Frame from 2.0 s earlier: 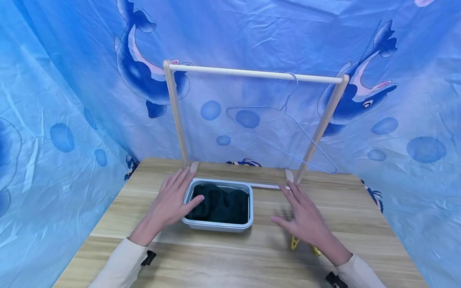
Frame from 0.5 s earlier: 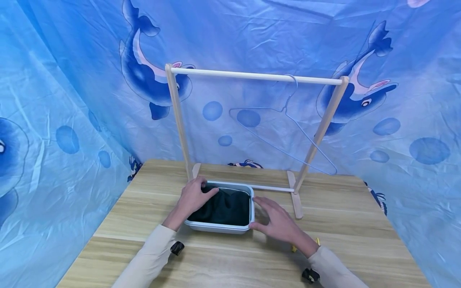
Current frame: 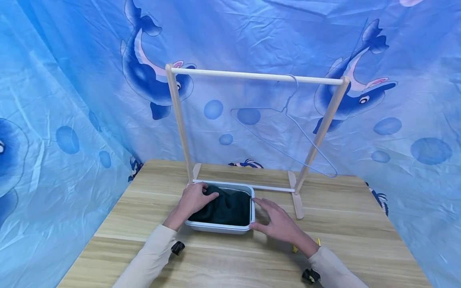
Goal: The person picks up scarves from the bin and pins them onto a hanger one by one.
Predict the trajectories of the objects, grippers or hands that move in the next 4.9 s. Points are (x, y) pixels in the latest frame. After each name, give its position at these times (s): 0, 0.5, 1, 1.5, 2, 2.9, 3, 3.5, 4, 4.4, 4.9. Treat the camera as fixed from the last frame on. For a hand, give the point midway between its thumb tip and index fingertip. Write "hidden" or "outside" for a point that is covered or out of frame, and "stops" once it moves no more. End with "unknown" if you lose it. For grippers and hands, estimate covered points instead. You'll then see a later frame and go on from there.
left hand: (208, 192) (209, 192) (209, 186) (210, 189) (206, 195) (207, 196) (207, 196) (208, 189) (208, 184) (207, 180) (204, 175)

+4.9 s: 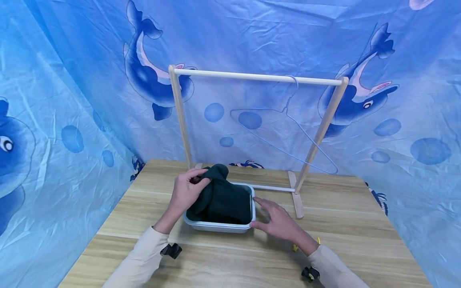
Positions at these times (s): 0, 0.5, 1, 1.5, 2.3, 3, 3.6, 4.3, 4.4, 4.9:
dark green scarf: (220, 198) (219, 196) (220, 191) (218, 184) (214, 185) (217, 191) (221, 197) stops
light blue wire hanger: (285, 121) (285, 121) (285, 121) (285, 121) (285, 121) (285, 121) (285, 121) (287, 120) (289, 117) (293, 110)
left hand: (205, 175) (205, 168) (205, 157) (201, 147) (196, 145) (200, 150) (204, 157) stops

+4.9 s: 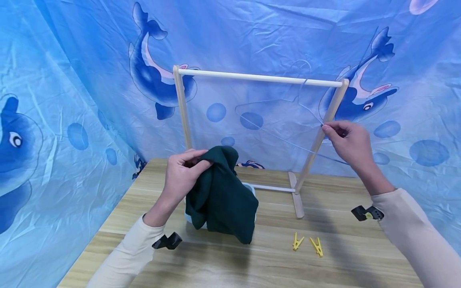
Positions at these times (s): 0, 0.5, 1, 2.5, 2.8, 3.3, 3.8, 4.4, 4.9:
dark green scarf: (222, 196) (224, 196) (225, 201) (234, 196) (235, 199) (235, 200) (235, 206) stops
light blue wire hanger: (295, 111) (295, 116) (280, 131) (253, 161) (250, 162) (248, 161) (245, 159) (241, 165) (240, 166)
left hand: (206, 157) (205, 154) (208, 155) (212, 152) (215, 154) (216, 161) (218, 163) stops
right hand: (322, 127) (322, 132) (309, 148) (276, 175) (273, 177) (270, 178) (270, 178) (269, 183) (269, 183)

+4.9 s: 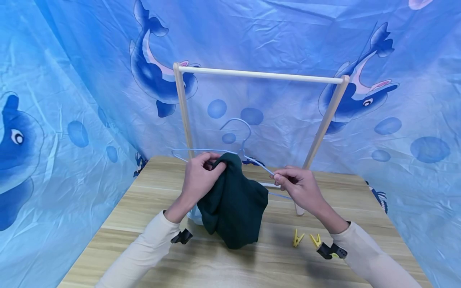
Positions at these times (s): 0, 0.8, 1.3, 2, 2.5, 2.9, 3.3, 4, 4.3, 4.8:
left hand: (220, 161) (224, 158) (220, 148) (221, 158) (224, 180) (224, 183) (224, 176) (221, 159) (226, 161) (233, 176)

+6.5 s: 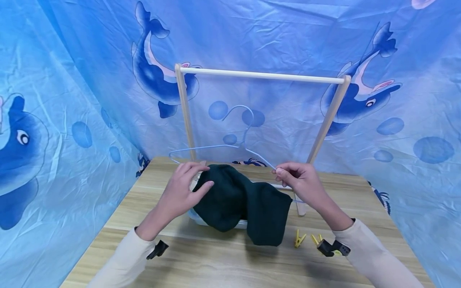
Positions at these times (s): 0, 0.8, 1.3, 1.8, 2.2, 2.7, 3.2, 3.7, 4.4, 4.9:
dark green scarf: (241, 202) (243, 201) (242, 198) (235, 195) (234, 197) (236, 200) (237, 201) (236, 201) (234, 201) (232, 201)
left hand: (207, 177) (200, 200) (204, 188) (201, 162) (199, 164) (192, 171) (192, 172) (224, 186) (219, 179) (243, 186)
right hand: (273, 173) (275, 166) (274, 162) (274, 165) (274, 168) (276, 167) (275, 165) stops

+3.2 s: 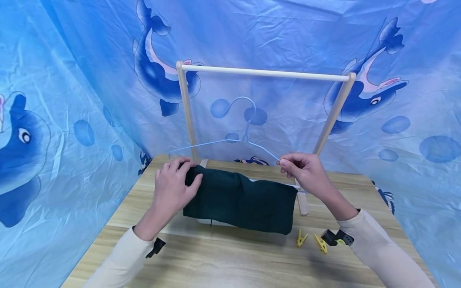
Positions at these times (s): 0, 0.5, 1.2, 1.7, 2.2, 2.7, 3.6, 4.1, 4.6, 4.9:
dark green scarf: (239, 201) (238, 200) (236, 201) (234, 201) (229, 200) (229, 190) (228, 198) (228, 199) stops
light blue wire hanger: (243, 149) (241, 149) (244, 149) (241, 151) (238, 152) (232, 155) (236, 148) (236, 148) (231, 150) (229, 150)
left hand: (193, 171) (226, 186) (221, 179) (245, 185) (255, 187) (246, 165) (257, 193) stops
right hand: (277, 164) (275, 164) (277, 164) (275, 166) (272, 168) (266, 174) (270, 166) (269, 165) (267, 166) (263, 166)

